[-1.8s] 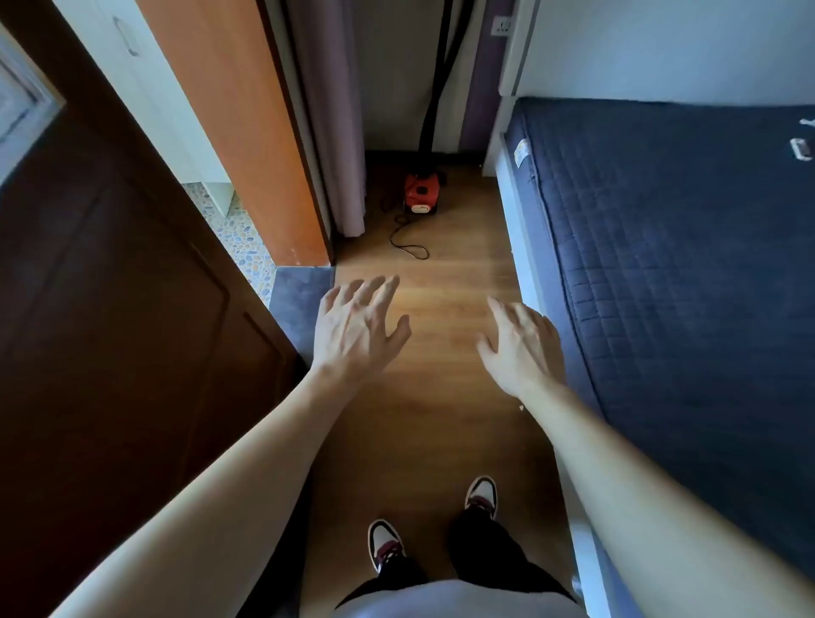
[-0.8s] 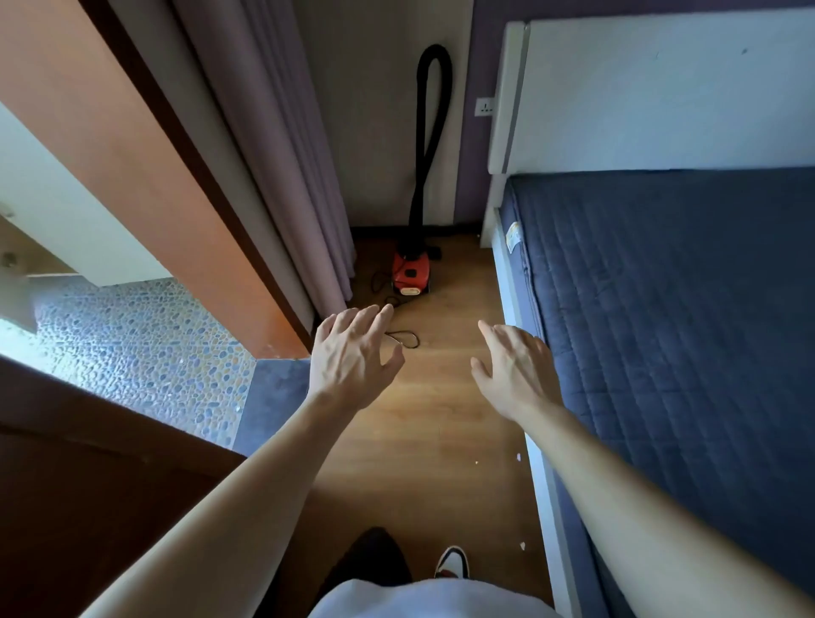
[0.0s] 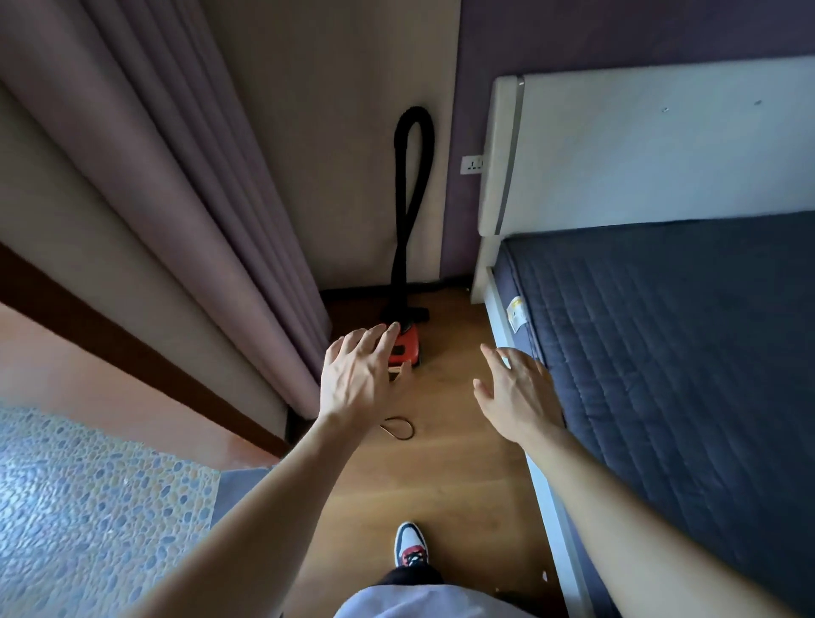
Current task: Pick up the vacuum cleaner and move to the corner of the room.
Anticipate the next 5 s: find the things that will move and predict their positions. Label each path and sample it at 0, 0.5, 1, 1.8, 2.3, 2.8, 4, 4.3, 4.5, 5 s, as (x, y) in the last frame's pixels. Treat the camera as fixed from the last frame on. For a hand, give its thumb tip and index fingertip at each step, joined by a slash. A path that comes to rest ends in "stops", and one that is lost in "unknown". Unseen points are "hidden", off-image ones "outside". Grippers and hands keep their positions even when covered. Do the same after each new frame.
left hand: (405, 365)/(390, 330) (421, 270)/(410, 250) (463, 193)/(445, 187) (388, 184)/(368, 176) (393, 198)/(372, 198) (401, 256)/(383, 251) (395, 304)/(385, 305) (399, 310)/(390, 313) stops
right hand: (481, 374)/(489, 337) (473, 301)/(481, 278) (501, 216)/(502, 202) (420, 191)/(415, 180) (417, 205)/(407, 197) (415, 252)/(406, 244) (402, 259)/(400, 245) (394, 259)/(396, 252) (394, 260)/(396, 257) (392, 262)/(397, 264)

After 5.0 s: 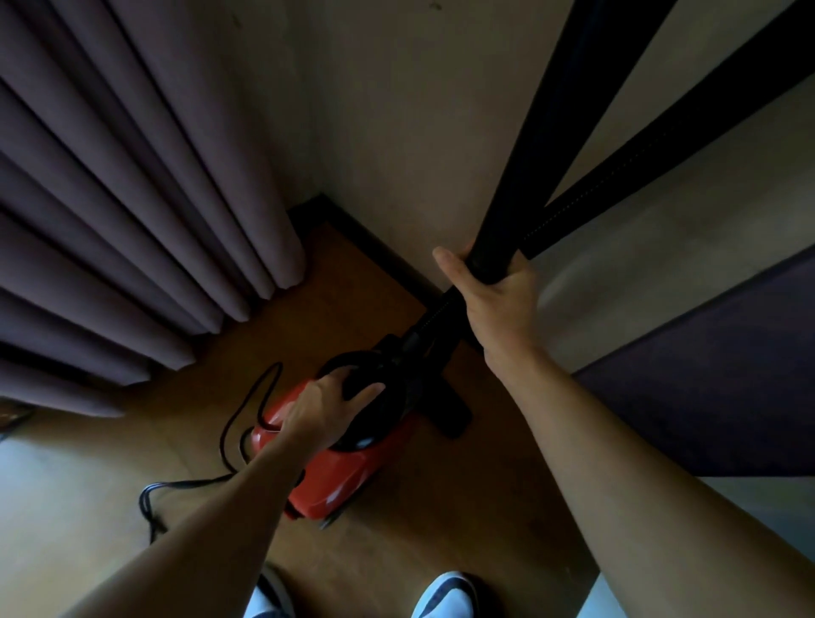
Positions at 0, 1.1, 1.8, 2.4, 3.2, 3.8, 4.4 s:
red and black vacuum cleaner: (343, 436) (291, 418) outside hidden hidden hidden hidden
left hand: (380, 384)/(361, 366) (232, 299)/(227, 292) unknown
right hand: (442, 258)/(453, 276) (300, 57)/(341, 85) unknown

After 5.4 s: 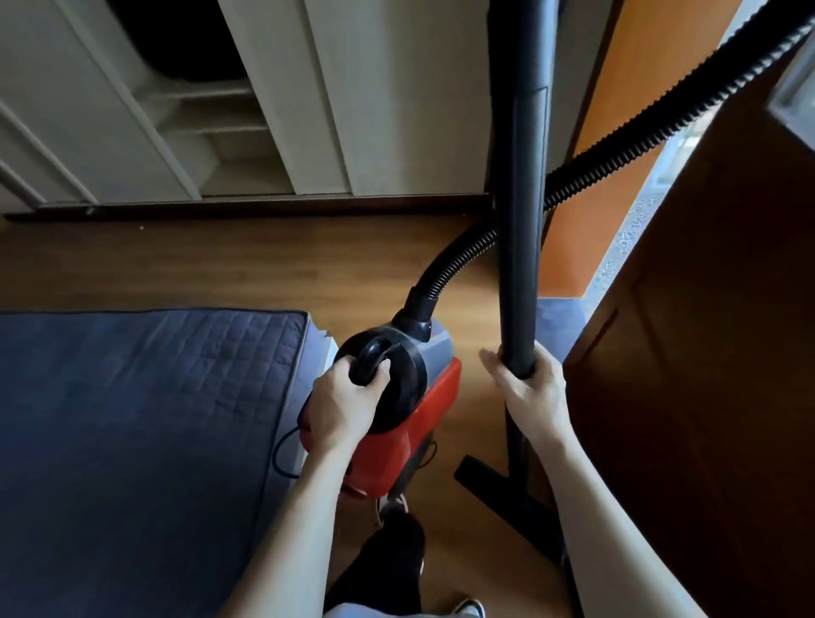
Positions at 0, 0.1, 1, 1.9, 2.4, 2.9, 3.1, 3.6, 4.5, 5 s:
red and black vacuum cleaner: (385, 408) (382, 383) (326, 199) (314, 117) (262, 110) (189, 112) (171, 115) (108, 106) outside outside
left hand: (384, 357)/(373, 373) (378, 335)/(368, 353) (325, 179)/(321, 191) (300, 112)/(297, 121) (242, 103)/(244, 113) (175, 104)/(177, 113) (157, 109)/(159, 117) (93, 107)/(95, 112) outside outside
right hand: (483, 356)/(504, 372) (476, 334)/(496, 347) (388, 159)/(401, 166) (334, 70)/(353, 84) (277, 75)/(293, 82) (206, 86)/(215, 84) (182, 88)/(192, 89) (110, 81)/(119, 80) outside/(2, 105) outside

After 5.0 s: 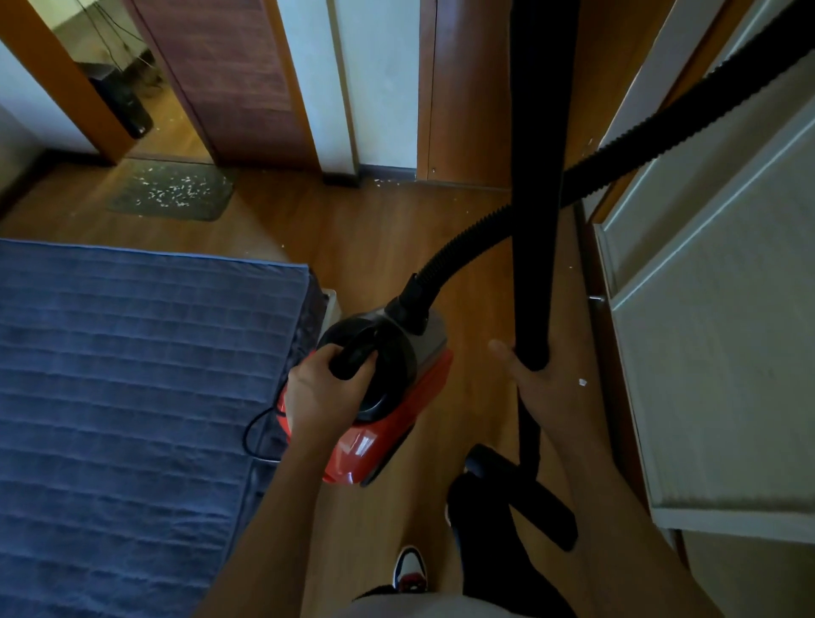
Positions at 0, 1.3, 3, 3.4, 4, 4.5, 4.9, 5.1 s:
red and black vacuum cleaner: (371, 392) (377, 116) (197, 9) (113, 26) (9, 26) outside outside outside
left hand: (370, 354)/(357, 361) (368, 101)/(362, 104) (172, 9)/(176, 21) (88, 14)/(93, 28) outside outside outside outside
right hand: (491, 340)/(511, 349) (435, 75)/(449, 91) outside unknown

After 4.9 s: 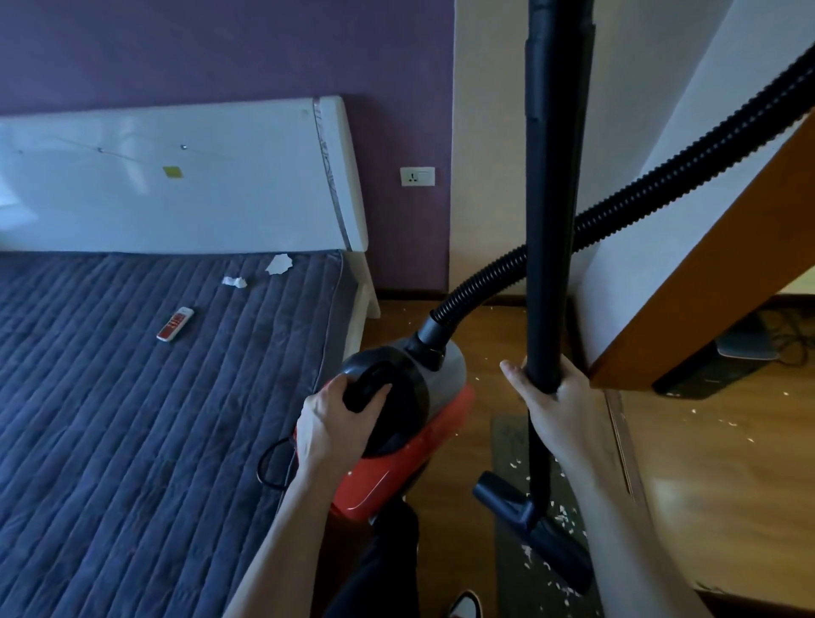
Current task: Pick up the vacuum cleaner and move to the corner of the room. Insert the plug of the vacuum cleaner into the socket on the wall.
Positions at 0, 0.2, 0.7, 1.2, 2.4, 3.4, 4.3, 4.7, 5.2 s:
red and black vacuum cleaner: (393, 427) (393, 375) (388, 258) (416, 227) (471, 293) (500, 323) (505, 325) (504, 323) (502, 318)
left hand: (387, 381)/(368, 388) (388, 322)/(372, 332) (396, 212)/(382, 220) (422, 181)/(410, 188) (484, 275)/(478, 273) (515, 312)/(509, 311) (524, 314)/(519, 314) (523, 312)/(519, 308) (504, 293)/(501, 296)
right hand: (505, 373)/(523, 387) (486, 317)/(500, 329) (450, 204)/(461, 216) (490, 180)/(500, 196) (540, 254)/(542, 264) (563, 276)/(566, 280) stops

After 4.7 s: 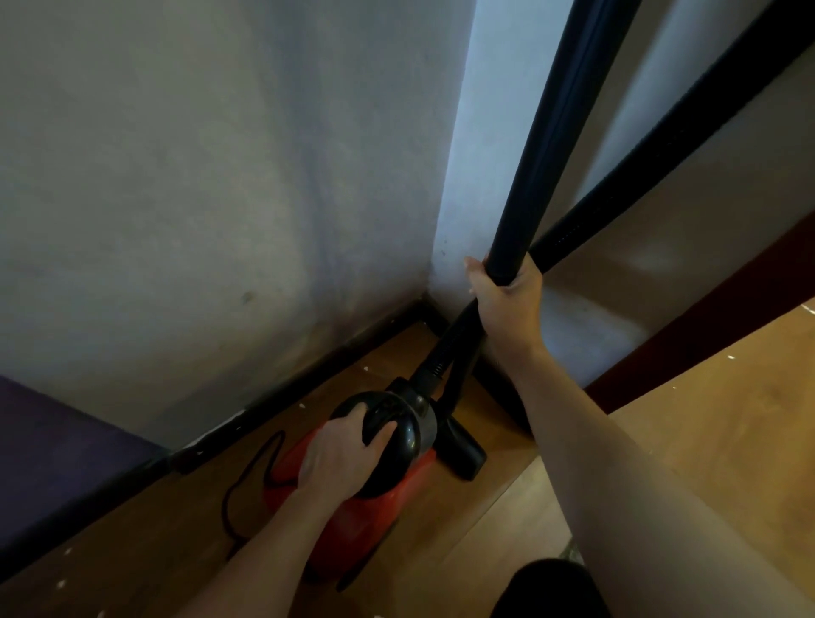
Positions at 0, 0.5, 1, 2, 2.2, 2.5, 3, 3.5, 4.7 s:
red and black vacuum cleaner: (360, 475) (355, 495) (323, 521) hidden hidden hidden hidden hidden hidden
black power plug: hidden (303, 409) (167, 464) hidden hidden hidden hidden hidden hidden
left hand: (392, 416)/(368, 403) (311, 407)/(309, 420) (182, 471)/(184, 457) unknown
right hand: (469, 264)/(481, 274) (456, 265)/(479, 278) (418, 340)/(451, 308) outside unknown

